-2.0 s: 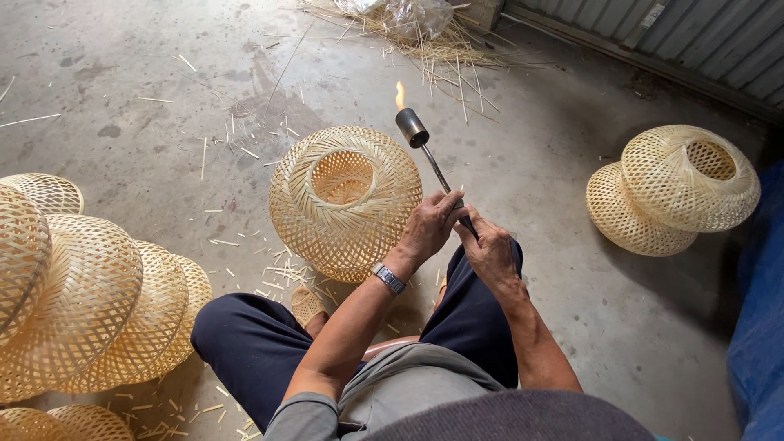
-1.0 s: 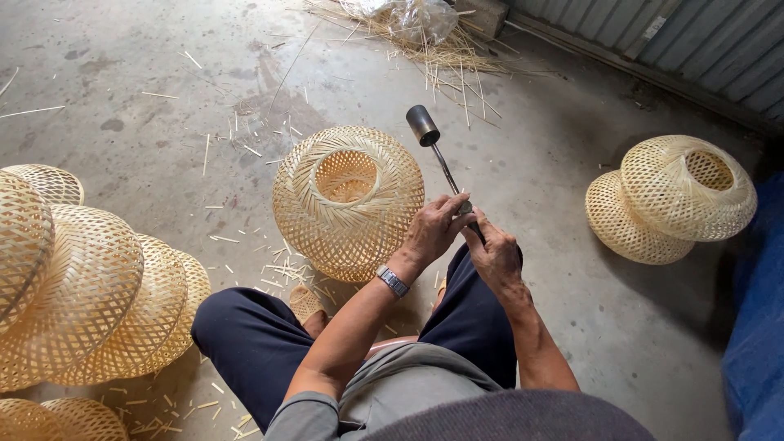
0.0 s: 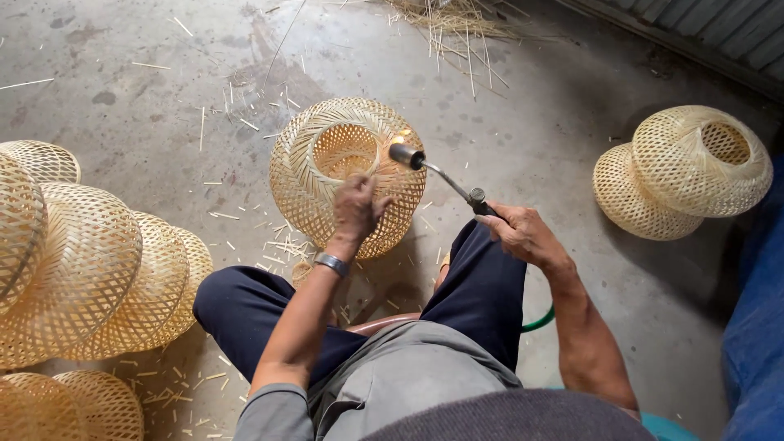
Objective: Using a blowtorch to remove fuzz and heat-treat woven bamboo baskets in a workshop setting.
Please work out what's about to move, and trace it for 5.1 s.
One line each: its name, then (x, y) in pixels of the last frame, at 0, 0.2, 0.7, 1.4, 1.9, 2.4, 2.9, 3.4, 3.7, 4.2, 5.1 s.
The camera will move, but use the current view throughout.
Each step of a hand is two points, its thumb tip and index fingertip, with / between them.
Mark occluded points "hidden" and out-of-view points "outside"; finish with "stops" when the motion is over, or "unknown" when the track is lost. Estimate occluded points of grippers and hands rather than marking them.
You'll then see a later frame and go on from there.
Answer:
metal gas blowtorch: (453, 185) (464, 182) (471, 186) (465, 160) (462, 157) (462, 161) (459, 162) (464, 190) (458, 199) (463, 190) (461, 182)
round woven bamboo basket: (347, 169) (348, 169) (333, 144) (344, 170) (348, 169) (348, 169) (348, 169) (348, 169) (344, 161) (313, 132) (311, 138)
left hand: (396, 201)/(379, 180) (380, 207)/(355, 163) (373, 208)/(349, 172) (385, 220)/(358, 164) (476, 201)/(472, 165) (487, 195)/(482, 176) (486, 196)/(480, 182) (405, 200)/(386, 172) (373, 213)/(346, 173) (359, 185)/(322, 155) (240, 140)/(264, 127)
right hand: (484, 216)/(479, 213) (485, 216)/(487, 218) (496, 222)/(491, 223) (483, 209)/(485, 191) (477, 205)/(485, 187) (477, 213)/(481, 201) (474, 213)/(478, 204) (492, 226)/(492, 230) (490, 231)/(490, 242) (492, 234)/(485, 234) (514, 226)/(503, 234)

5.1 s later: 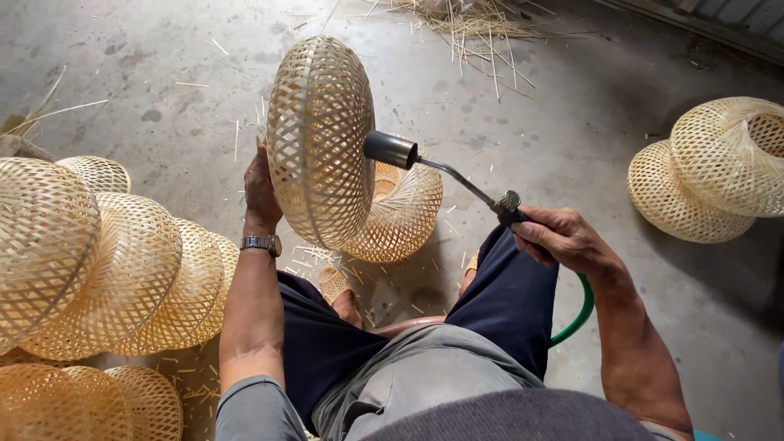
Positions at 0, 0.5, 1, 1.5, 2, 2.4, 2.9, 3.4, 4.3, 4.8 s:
metal gas blowtorch: (466, 181) (476, 154) (491, 126) (505, 124) (516, 124) (512, 136) (512, 145) (501, 172) (481, 183) (469, 181)
round woven bamboo basket: (320, 142) (326, 168) (323, 182) (319, 190) (320, 193) (312, 191) (301, 185) (284, 169) (298, 164) (295, 169)
left hand: (257, 147)/(279, 134) (256, 169)/(282, 162) (254, 175)/(276, 168) (253, 181)/(272, 165) (239, 185)/(268, 178) (238, 190)/(268, 179) (237, 237)/(266, 220) (241, 198)/(268, 178) (258, 205)/(276, 186) (252, 204)/(271, 176)
right hand: (520, 224)/(510, 232) (539, 193)/(533, 205) (565, 167)/(550, 157) (582, 158)/(567, 144) (595, 155)/(588, 156) (589, 158)/(576, 153) (576, 163)/(568, 163) (563, 188)/(551, 186) (542, 204)/(530, 197) (527, 207)/(512, 197)

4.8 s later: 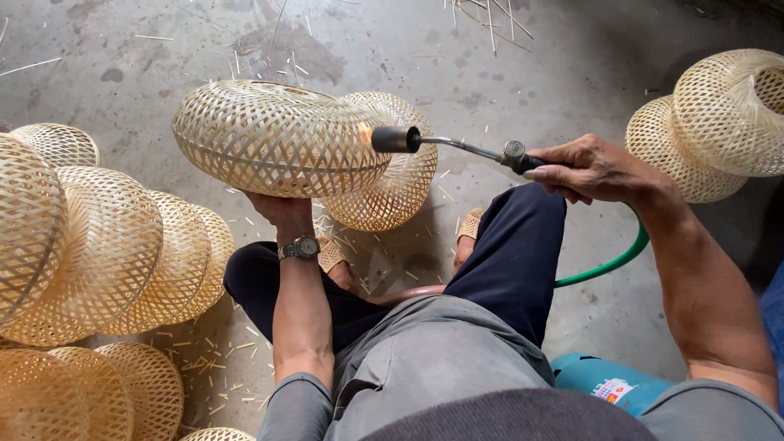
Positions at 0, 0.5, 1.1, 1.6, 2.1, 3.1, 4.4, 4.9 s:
metal gas blowtorch: (473, 148) (470, 142) (468, 130) (450, 120) (460, 161) (451, 163) (446, 162) (452, 159)
round woven bamboo basket: (281, 138) (278, 131) (286, 129) (305, 135) (284, 123) (231, 78) (244, 78) (272, 86)
left hand: (236, 178)/(255, 145) (239, 183)/(256, 159) (239, 179)/(263, 153) (250, 185)/(274, 163) (237, 163)/(249, 136) (171, 136)/(200, 99) (177, 126)/(225, 92) (195, 119)/(251, 102)
right hand: (536, 176)/(519, 164) (532, 165)/(520, 156) (525, 153)/(511, 147) (519, 146)/(501, 131) (520, 183)/(509, 166) (501, 194)/(491, 177) (507, 192)/(490, 174) (512, 192)/(496, 176)

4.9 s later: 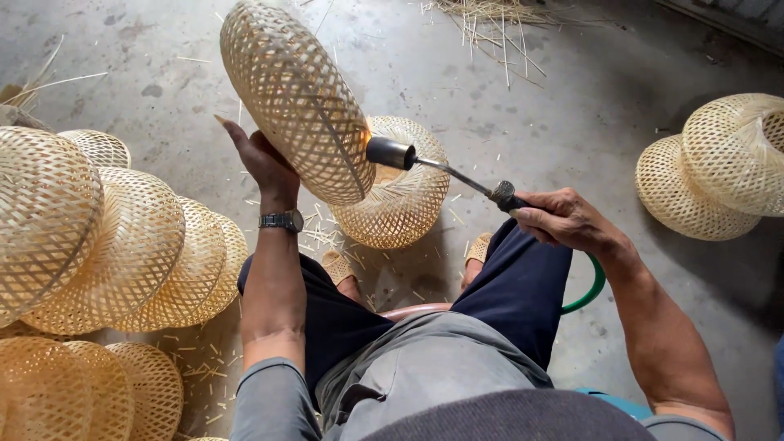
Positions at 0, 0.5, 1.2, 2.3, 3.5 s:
metal gas blowtorch: (463, 178) (463, 172) (460, 188) (451, 195) (452, 176)
round woven bamboo basket: (298, 103) (273, 92) (245, 74) (265, 97) (302, 125)
left hand: (224, 129)/(277, 117) (229, 140)/(250, 120) (194, 130)/(218, 107) (197, 137)/(246, 115) (240, 145)/(266, 137)
right hand: (520, 212)/(505, 196) (520, 213)/(505, 207) (518, 222)/(502, 208) (510, 223)/(502, 226) (516, 210)/(507, 216)

